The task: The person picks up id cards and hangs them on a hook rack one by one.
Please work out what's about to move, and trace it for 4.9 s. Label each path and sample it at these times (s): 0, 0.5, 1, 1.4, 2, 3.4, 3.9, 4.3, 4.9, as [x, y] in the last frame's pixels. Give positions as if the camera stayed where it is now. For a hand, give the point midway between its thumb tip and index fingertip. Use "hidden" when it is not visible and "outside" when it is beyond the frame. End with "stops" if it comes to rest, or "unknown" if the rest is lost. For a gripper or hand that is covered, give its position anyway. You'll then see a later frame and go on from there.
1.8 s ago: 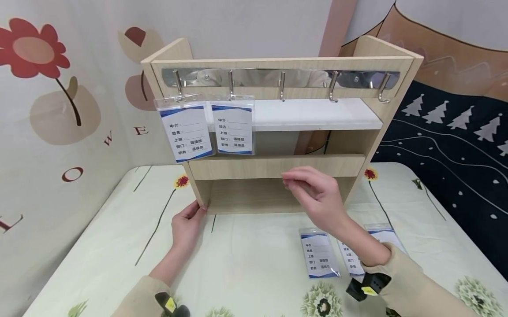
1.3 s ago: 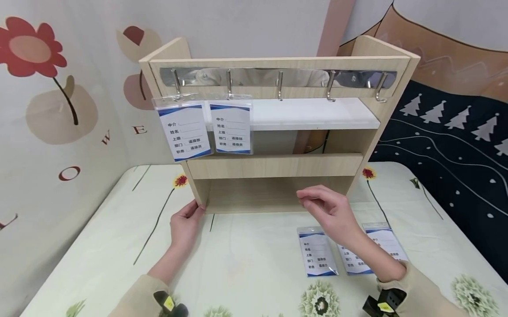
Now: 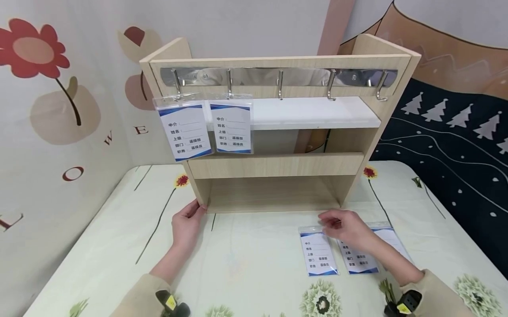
blue and white ID card in clear sleeve: [318, 252] [318, 252] [318, 251] [318, 252] [318, 253] [310, 236] [307, 231] [309, 214] [311, 201]
right hand: [314, 226] [312, 233] [313, 234] [312, 235] [312, 232] [309, 215] [307, 208] [310, 192] [316, 178]

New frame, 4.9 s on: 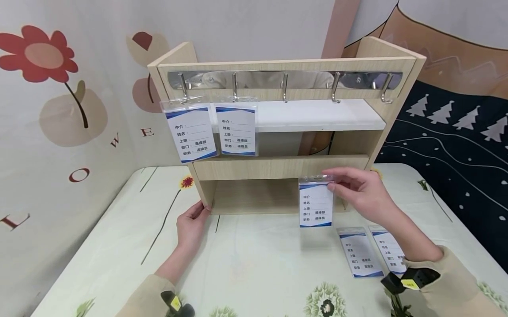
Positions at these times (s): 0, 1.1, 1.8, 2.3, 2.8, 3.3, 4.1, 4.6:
blue and white ID card in clear sleeve: [316, 203] [310, 182] [304, 172] [294, 157] [287, 139] [282, 131] stops
right hand: [320, 180] [317, 161] [311, 149] [303, 133] [294, 112] [289, 102] stops

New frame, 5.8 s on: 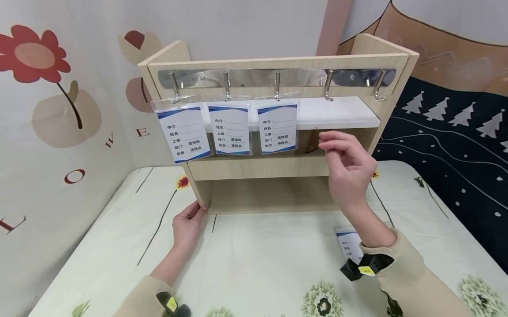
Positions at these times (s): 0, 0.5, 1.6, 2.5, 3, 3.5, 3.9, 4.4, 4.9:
blue and white ID card in clear sleeve: [352, 247] [352, 247] [352, 247] [352, 247] [352, 247] [359, 254] [361, 255] stops
right hand: [319, 144] [339, 177] [350, 215] [348, 226] [348, 233] stops

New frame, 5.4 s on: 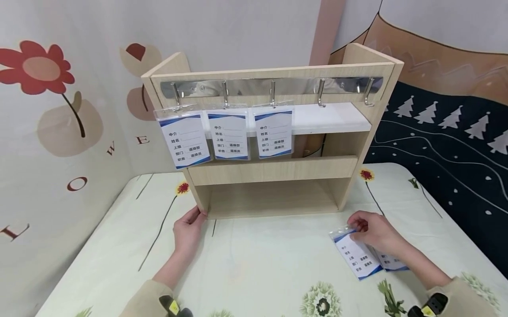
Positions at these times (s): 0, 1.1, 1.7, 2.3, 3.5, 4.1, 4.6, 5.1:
blue and white ID card in clear sleeve: [357, 254] [348, 241] [342, 229] [338, 217] [334, 192] [329, 173] [326, 163] [325, 146]
right hand: [343, 232] [346, 219] [343, 209] [341, 197] [337, 168] [337, 152] [334, 142] [336, 121]

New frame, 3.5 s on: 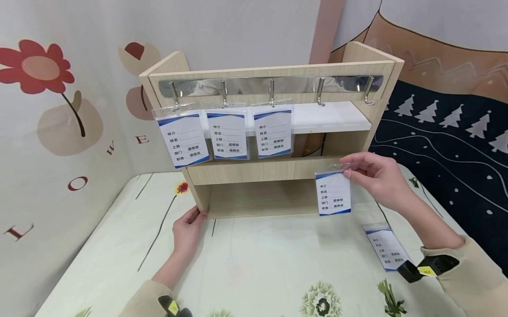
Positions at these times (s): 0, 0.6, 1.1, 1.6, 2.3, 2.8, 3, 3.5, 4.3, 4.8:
blue and white ID card in clear sleeve: [333, 191] [328, 173] [325, 163] [325, 146] [326, 136] [323, 139] [321, 138] [315, 133] stops
right hand: [336, 167] [337, 151] [333, 141] [336, 121] [332, 106] [328, 106] [327, 106] [323, 106] [348, 157] [356, 180]

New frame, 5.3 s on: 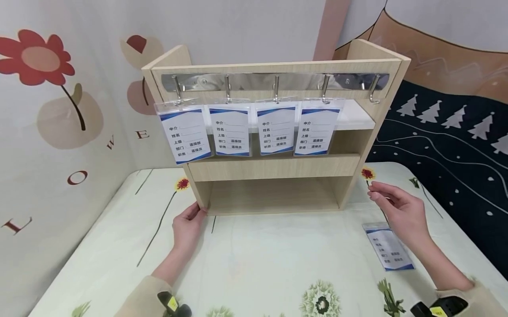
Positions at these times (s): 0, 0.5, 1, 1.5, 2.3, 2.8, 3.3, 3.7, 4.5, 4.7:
right hand: [367, 189] [369, 195] [373, 204] [375, 214] [376, 222] stops

